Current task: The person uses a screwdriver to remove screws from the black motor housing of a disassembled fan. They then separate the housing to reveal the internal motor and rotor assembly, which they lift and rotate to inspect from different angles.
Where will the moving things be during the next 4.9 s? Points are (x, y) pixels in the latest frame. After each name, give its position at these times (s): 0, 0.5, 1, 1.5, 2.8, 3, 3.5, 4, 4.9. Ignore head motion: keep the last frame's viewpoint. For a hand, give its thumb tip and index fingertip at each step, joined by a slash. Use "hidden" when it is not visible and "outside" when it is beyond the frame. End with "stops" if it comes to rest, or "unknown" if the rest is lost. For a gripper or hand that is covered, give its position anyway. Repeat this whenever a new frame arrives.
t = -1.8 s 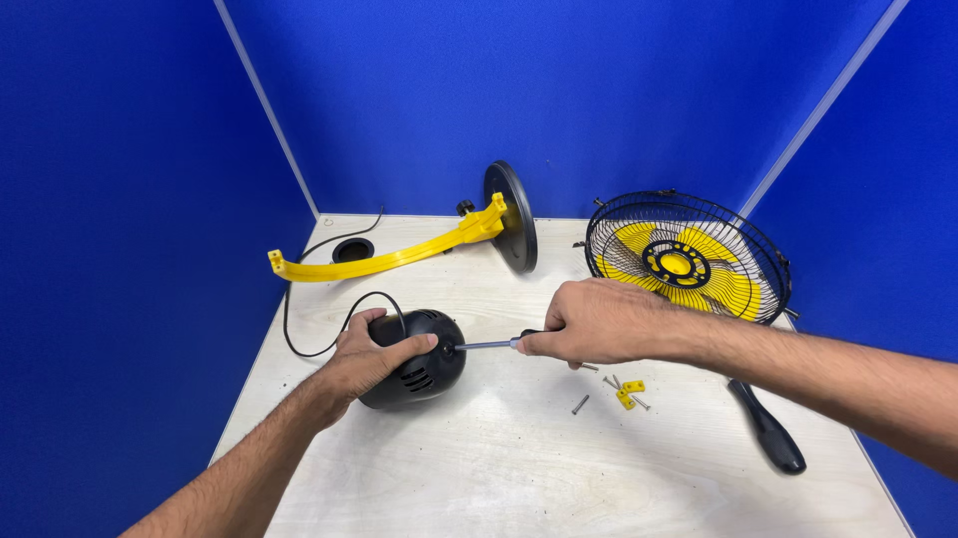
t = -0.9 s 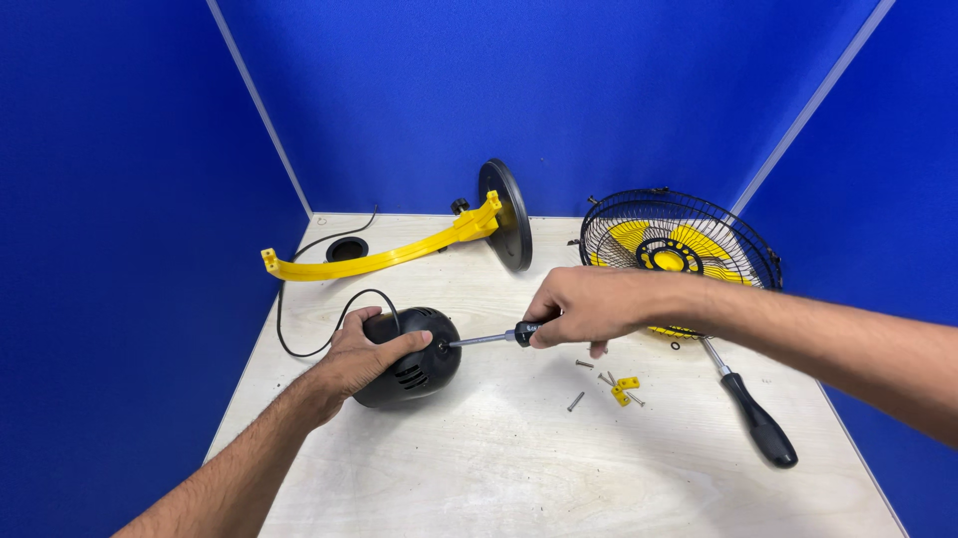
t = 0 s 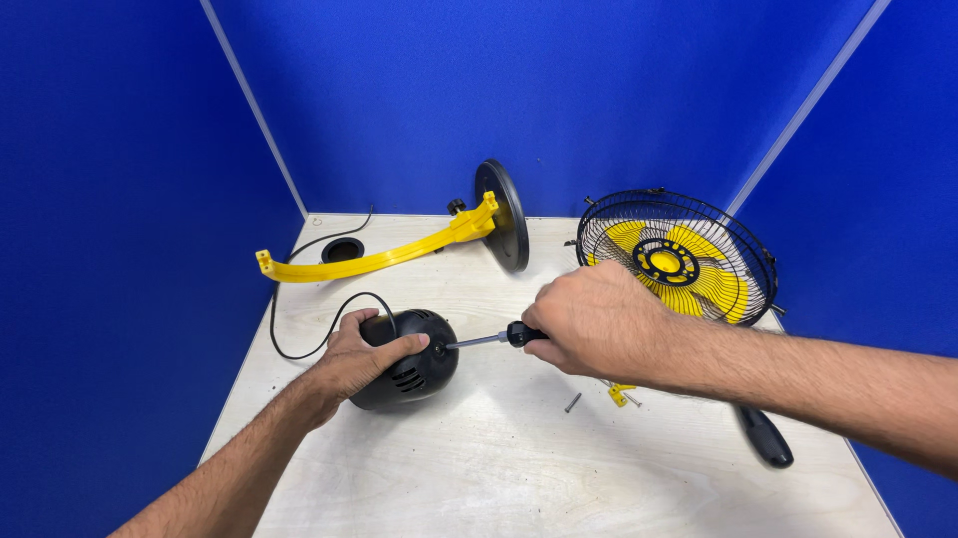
black-handled screwdriver: (527, 333) (538, 341) (529, 334) (539, 342) (538, 359) (542, 365) (551, 381) (547, 372) (539, 368)
left hand: (420, 343)/(371, 321) (419, 344)/(370, 320) (419, 343)/(371, 320) (420, 346)/(373, 324) (432, 363)/(382, 325) (436, 364)/(386, 323) (432, 360)/(382, 322) stops
right hand: (531, 356)/(552, 332) (524, 338)/(540, 363) (537, 352)/(559, 341) (535, 344)/(539, 362) (540, 384)/(576, 365) (539, 388)/(576, 386) (538, 372)/(552, 411) (549, 396)/(568, 375) (535, 383)/(565, 391)

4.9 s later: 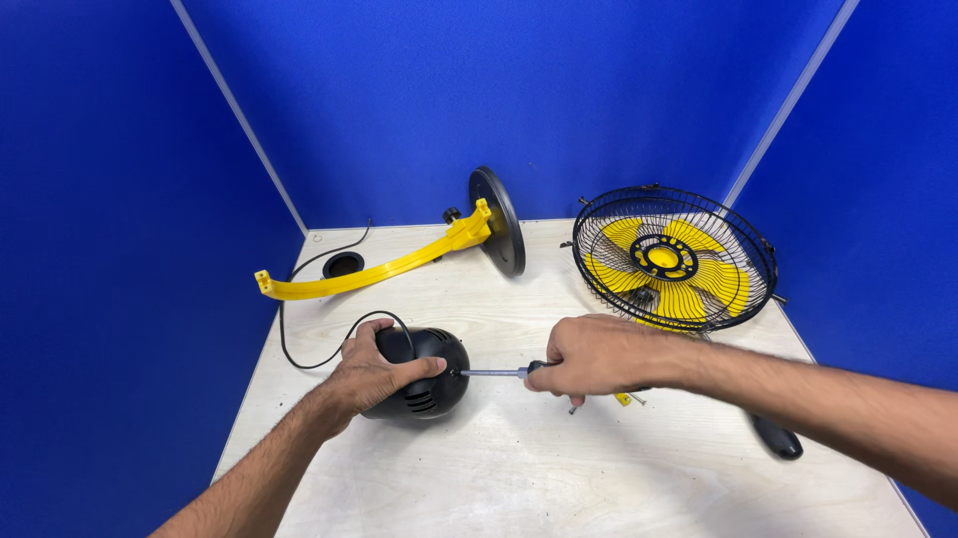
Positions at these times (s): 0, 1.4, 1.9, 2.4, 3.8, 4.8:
right hand: (539, 386)/(571, 393) (552, 384)/(562, 350) (539, 365)/(549, 387) (547, 367)/(578, 377) (554, 374)/(562, 347) (536, 364)/(565, 381)

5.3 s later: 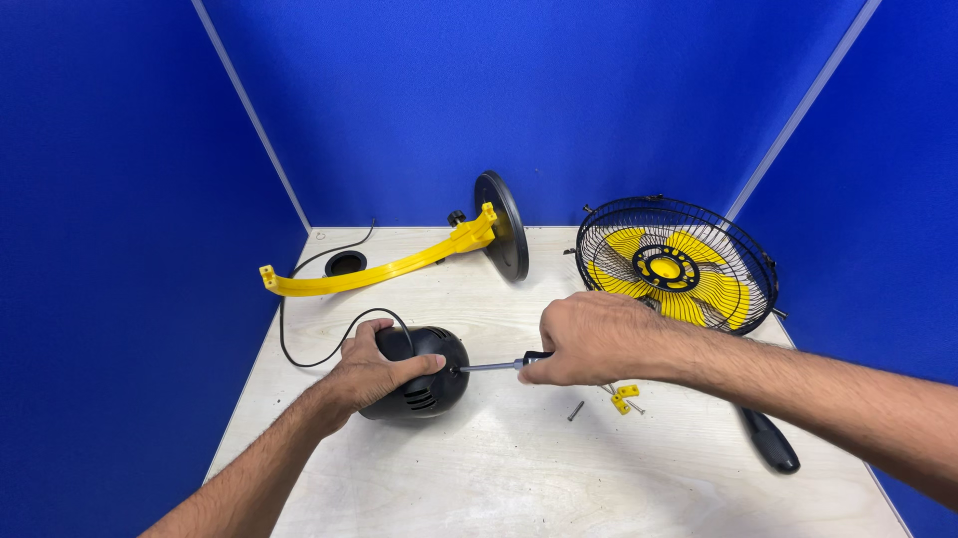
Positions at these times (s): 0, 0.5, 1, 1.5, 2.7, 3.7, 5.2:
black-handled screwdriver: (542, 360) (547, 360) (548, 362) (546, 362) (548, 358) (557, 372) (564, 392)
left hand: (436, 360)/(385, 332) (436, 361)/(386, 331) (438, 360)/(388, 333) (438, 359)/(387, 332) (439, 363)/(388, 331) (438, 365)/(387, 333) (448, 379)/(394, 334)
right hand: (540, 378)/(580, 363) (547, 385)/(565, 355) (555, 377)/(566, 356) (548, 378)/(568, 367) (549, 378)/(561, 353) (540, 365)/(542, 393) (547, 403)/(585, 428)

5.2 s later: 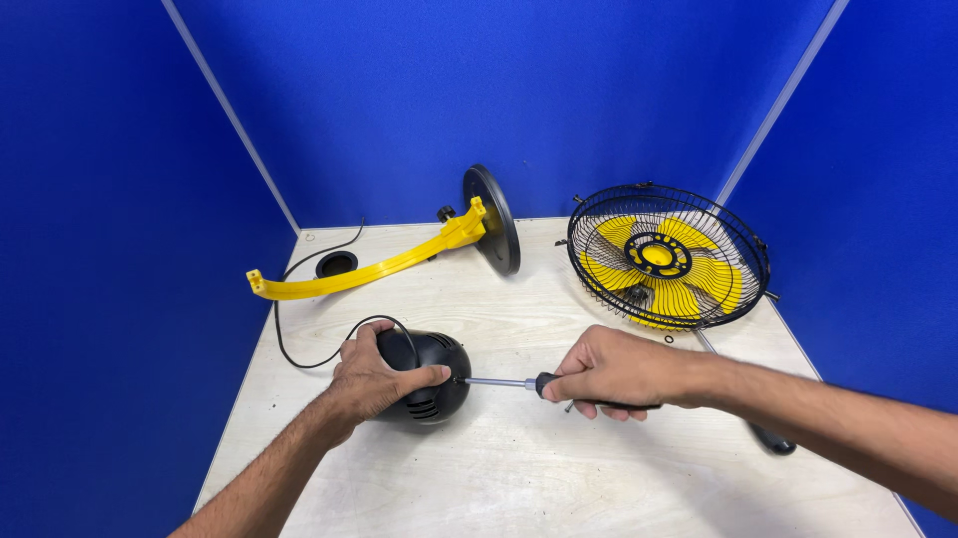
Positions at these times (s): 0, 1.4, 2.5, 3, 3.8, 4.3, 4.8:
right hand: (542, 398)/(581, 420) (543, 390)/(568, 396) (532, 410)/(554, 422) (542, 379)/(564, 408) (551, 378)/(561, 406) (550, 402)/(569, 379) (560, 396)/(579, 371)

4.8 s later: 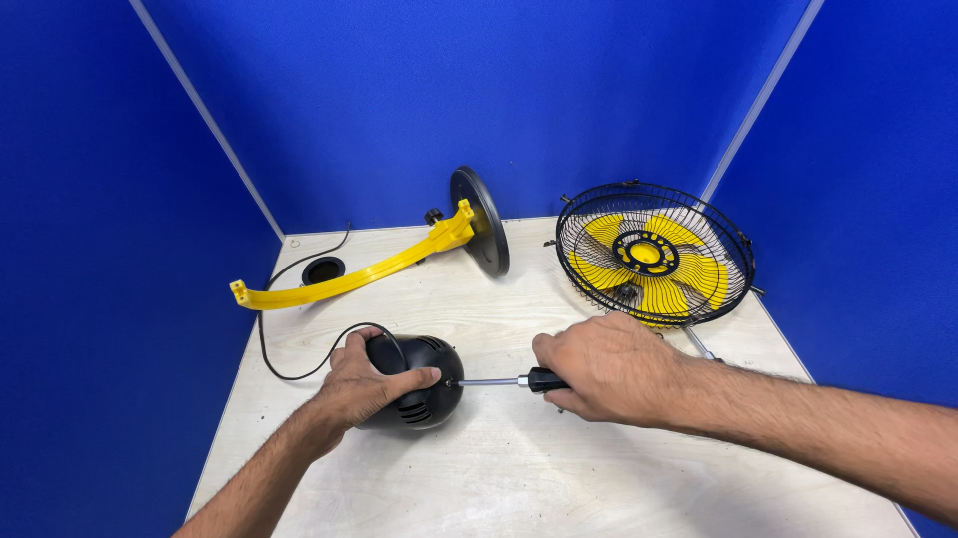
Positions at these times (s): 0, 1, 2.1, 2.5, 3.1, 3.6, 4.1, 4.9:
right hand: (553, 399)/(571, 372) (548, 400)/(571, 386) (537, 394)/(548, 425) (550, 406)/(559, 407) (553, 411)/(576, 398) (548, 393)/(561, 410) (556, 415)/(562, 380) (555, 422)/(579, 400)

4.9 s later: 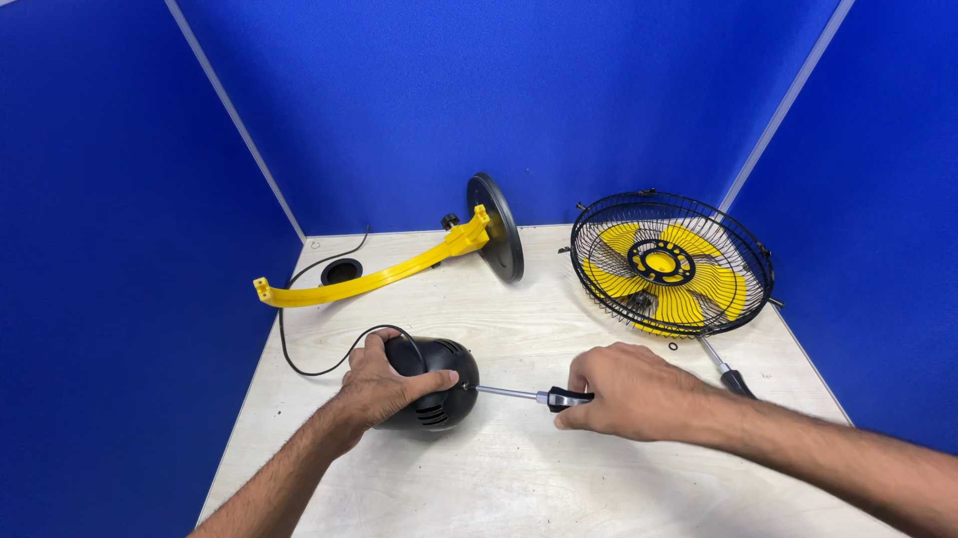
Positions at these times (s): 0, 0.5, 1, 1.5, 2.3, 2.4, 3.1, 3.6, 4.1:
right hand: (568, 428)/(592, 407) (565, 405)/(584, 412) (572, 409)/(602, 400) (565, 406)/(594, 415) (569, 420)/(582, 401) (567, 406)/(581, 403) (566, 399)/(573, 419) (573, 416)/(583, 409) (569, 410)/(592, 401)

